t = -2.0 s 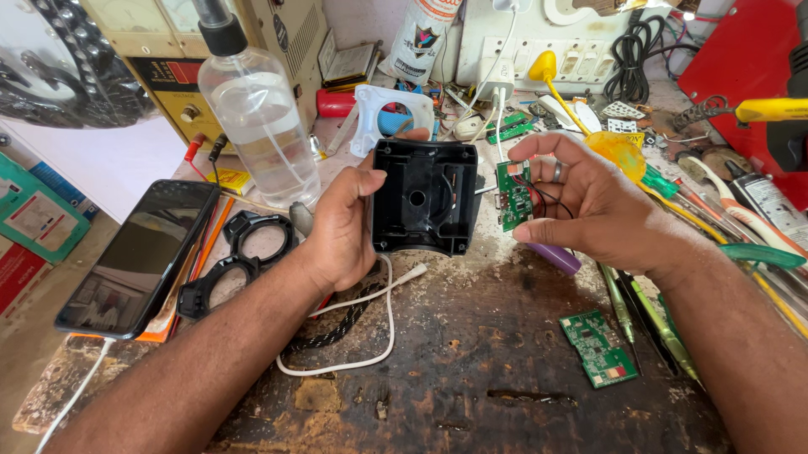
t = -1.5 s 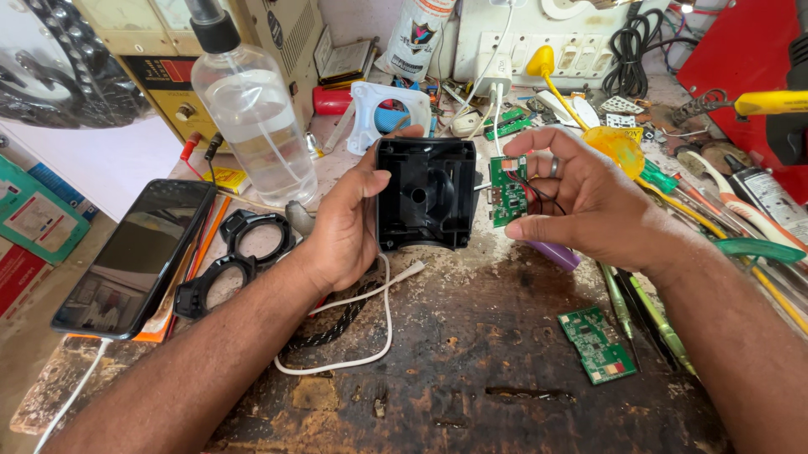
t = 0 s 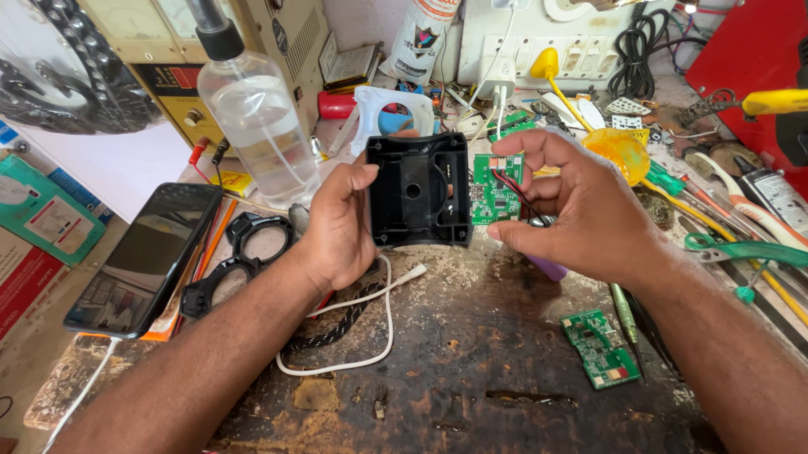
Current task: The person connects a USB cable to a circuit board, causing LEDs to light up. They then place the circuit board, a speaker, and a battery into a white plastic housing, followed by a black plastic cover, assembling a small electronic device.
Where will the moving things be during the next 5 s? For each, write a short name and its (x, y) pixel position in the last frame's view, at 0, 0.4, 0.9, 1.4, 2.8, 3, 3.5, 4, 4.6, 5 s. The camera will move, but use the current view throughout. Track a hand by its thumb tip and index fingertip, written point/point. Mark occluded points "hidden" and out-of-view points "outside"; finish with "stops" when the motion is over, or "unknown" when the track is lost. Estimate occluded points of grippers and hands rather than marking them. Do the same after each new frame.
black plastic cover: (419, 190) (424, 192) (434, 193) (439, 197) (431, 197) (432, 198) (434, 199) (441, 194) (415, 170) (431, 228)
green circuit board with wires: (497, 189) (487, 186) (483, 189) (481, 197) (473, 204) (473, 204) (473, 205) (483, 201) (489, 192) (499, 186)
purple cylindrical battery: (548, 266) (544, 269) (537, 281) (534, 284) (521, 262) (522, 263) (520, 263) (524, 263) stops
left hand: (373, 169)/(417, 138) (385, 177)/(416, 136) (409, 180)/(417, 132) (420, 189)/(427, 137) (403, 178)/(420, 137) (402, 176)/(421, 135) (408, 180)/(420, 136) (415, 172)/(421, 126) (386, 144)/(393, 113) (410, 178)/(413, 167)
right hand: (499, 237)/(498, 157) (490, 231)/(496, 149) (484, 229)/(491, 162) (474, 237)/(476, 164) (490, 210)/(482, 170) (490, 211)/(483, 170) (489, 213)/(486, 172) (498, 204)/(493, 166) (516, 193)/(512, 165) (521, 188)/(509, 158)

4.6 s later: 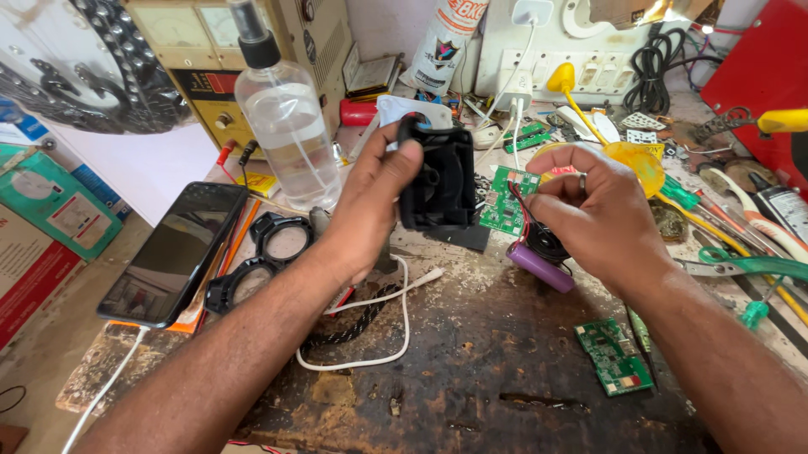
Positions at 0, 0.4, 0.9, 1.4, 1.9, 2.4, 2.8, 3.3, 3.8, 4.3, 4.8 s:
black plastic cover: (438, 178) (450, 235) stops
white plastic housing: (412, 112) (412, 112) (427, 142) (441, 86) (441, 151) (518, 235) (451, 158) (443, 155) (444, 155) (449, 157) (453, 163)
green circuit board with wires: (508, 201) (517, 195) (513, 196) (520, 193) (529, 194) (536, 168) (527, 190) (536, 185) (514, 181) (508, 181) (511, 187)
purple cylindrical battery: (540, 267) (540, 265) (537, 266) (533, 266) (532, 266) (530, 266) (528, 266) (527, 260) stops
left hand: (412, 152)/(418, 123) (432, 185)/(435, 175) (412, 111)/(433, 83) (406, 84)/(405, 55) (420, 141)/(431, 103) (494, 207)/(524, 201) (426, 153)/(442, 129) (423, 142)/(428, 129) (425, 143)/(422, 120) (433, 144)/(430, 128) (442, 143)/(440, 129)
right hand: (534, 202)/(530, 175) (539, 198)/(527, 168) (537, 199)/(522, 170) (542, 193)/(534, 171) (548, 180)/(544, 168) (551, 177)/(546, 158) (550, 184)/(537, 169) (520, 213)/(534, 166) (516, 212)/(536, 146) (517, 206)/(517, 145) (529, 191)/(527, 152)

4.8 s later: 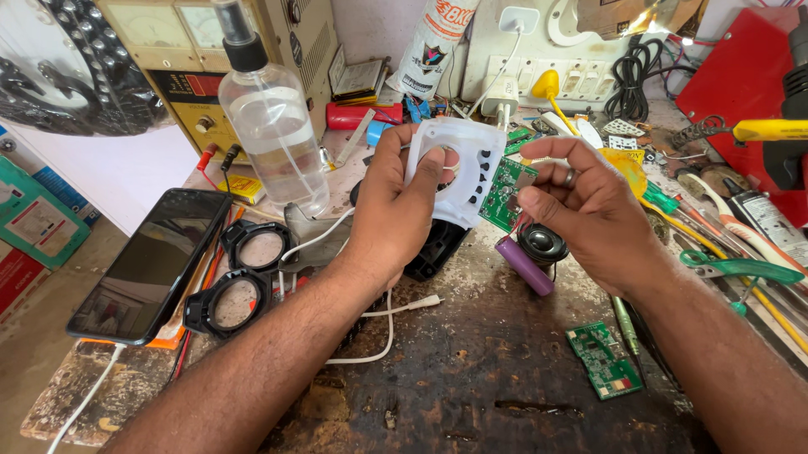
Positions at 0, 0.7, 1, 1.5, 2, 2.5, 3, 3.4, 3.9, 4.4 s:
white plastic housing: (452, 170) (452, 174) (442, 169) (426, 147) (456, 163) (463, 171) (462, 172) (459, 170) (463, 171) (468, 168)
green circuit board with wires: (508, 194) (510, 195) (505, 198) (500, 196) (536, 168) (524, 179) (521, 177) (529, 177) (518, 177) (520, 175)
left hand: (439, 150)/(436, 135) (427, 164)/(440, 144) (418, 159)/(423, 132) (404, 140)/(400, 112) (438, 162)/(422, 127) (434, 159)/(438, 128) (439, 177)/(441, 127) (435, 179)/(434, 129) stops
right hand: (525, 199)/(523, 160) (534, 197)/(527, 162) (532, 192)/(517, 170) (512, 238)/(500, 162) (537, 176)/(545, 188) (523, 192)/(548, 187) (519, 196)/(540, 180) (528, 186)/(547, 186) (518, 193)/(538, 186) (520, 193)/(542, 188)

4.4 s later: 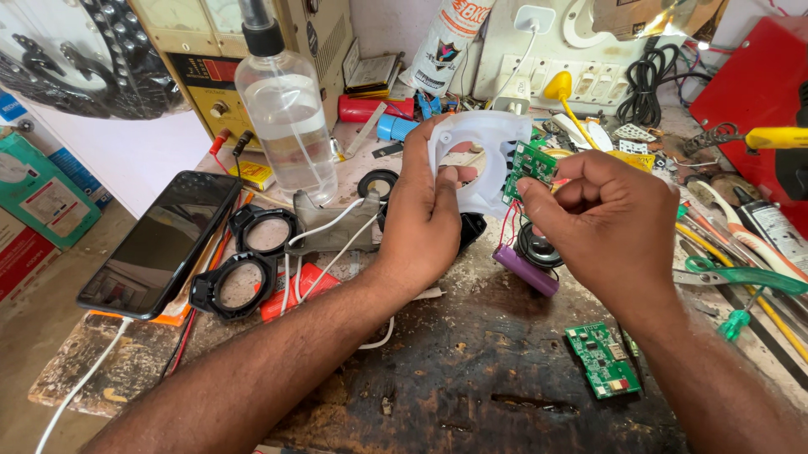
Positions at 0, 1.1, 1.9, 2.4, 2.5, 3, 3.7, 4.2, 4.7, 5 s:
white plastic housing: (477, 161) (476, 164) (483, 165) (486, 166) (484, 166) (487, 176) (485, 175) (485, 182) stops
green circuit board with wires: (529, 170) (528, 171) (530, 172) (531, 169) (531, 167) (526, 177) (524, 175) (521, 188) stops
left hand: (447, 176)/(448, 119) (448, 173)/(444, 117) (453, 175)/(449, 118) (455, 179)/(454, 121) (455, 180)/(453, 119) (464, 183)/(472, 133) (465, 186)/(473, 133) (468, 180)/(483, 147) (468, 183)/(482, 148) (470, 187)/(482, 147)
right hand: (528, 189)/(551, 185) (527, 187)/(547, 184) (528, 187)/(547, 183) (528, 186)/(546, 174) (526, 187)/(543, 176) (526, 213)/(524, 154) (520, 204)/(514, 151) (549, 177)/(527, 160) (549, 189)/(528, 164) (539, 198)/(525, 169)

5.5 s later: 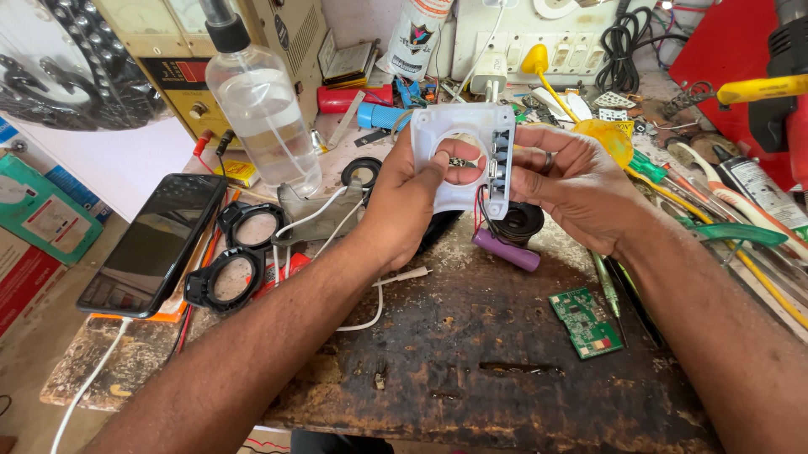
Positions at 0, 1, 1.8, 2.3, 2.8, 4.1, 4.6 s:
white plastic housing: (462, 160) (474, 165) (474, 163) (461, 162) (448, 148) (459, 135) (456, 138)
green circuit board with wires: (497, 163) (510, 169) (508, 162) (494, 159) (482, 140) (493, 120) (493, 121)
purple cylindrical battery: (506, 250) (510, 250) (506, 254) (502, 254) (518, 236) (561, 213) (544, 219)
small round black speaker: (518, 221) (522, 223) (519, 225) (511, 222) (540, 198) (595, 158) (590, 166)
left hand: (448, 156)/(454, 123) (457, 165)/(471, 130) (453, 162)/(461, 128) (440, 153)/(445, 126) (432, 143)/(430, 122) (480, 176)/(415, 103) (485, 182)/(420, 100)
right hand: (513, 179)/(499, 136) (533, 142)/(517, 159) (504, 178)/(505, 127) (529, 229)/(519, 157) (537, 228)/(518, 167) (575, 196)/(565, 142) (566, 205)/(559, 155)

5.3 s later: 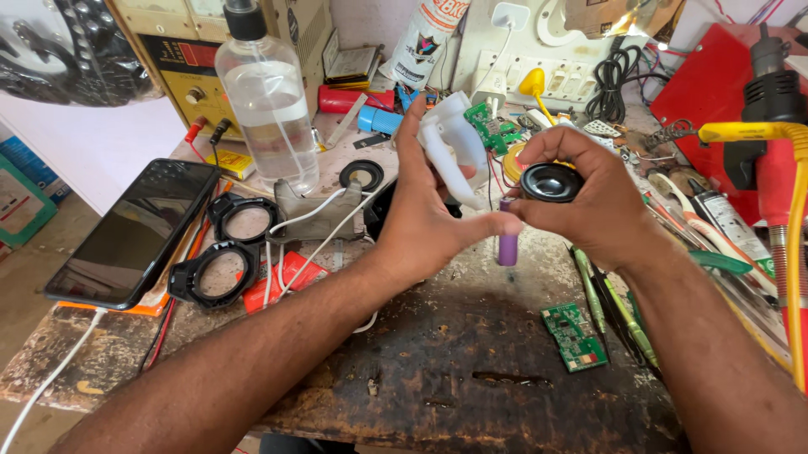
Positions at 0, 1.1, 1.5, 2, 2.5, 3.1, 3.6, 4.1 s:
white plastic housing: (452, 150) (500, 197) (485, 198) (492, 199) (489, 199) (476, 202) stops
green circuit board with wires: (487, 129) hidden hidden (526, 195) (528, 199) (531, 203) (528, 202) (523, 196)
purple cylindrical battery: (508, 242) (499, 288) (489, 284) (488, 286) (488, 284) (482, 286) stops
small round black speaker: (552, 184) (564, 153) (534, 162) (558, 145) (525, 170) (501, 202) (498, 199) (492, 197)
left hand: (513, 229)/(418, 105) (508, 241)/(473, 144) (484, 198)/(470, 137) (479, 194)/(465, 152) (478, 195)/(467, 155) (477, 196)/(476, 152) (467, 196)/(474, 157) (486, 192)/(468, 160)
right hand: (514, 214)/(524, 170) (517, 195)/(565, 119) (512, 203)/(514, 129) (574, 133)/(561, 118) (511, 193)/(522, 145) (489, 235)/(497, 176) (485, 239)/(497, 180) (498, 234)/(500, 175)

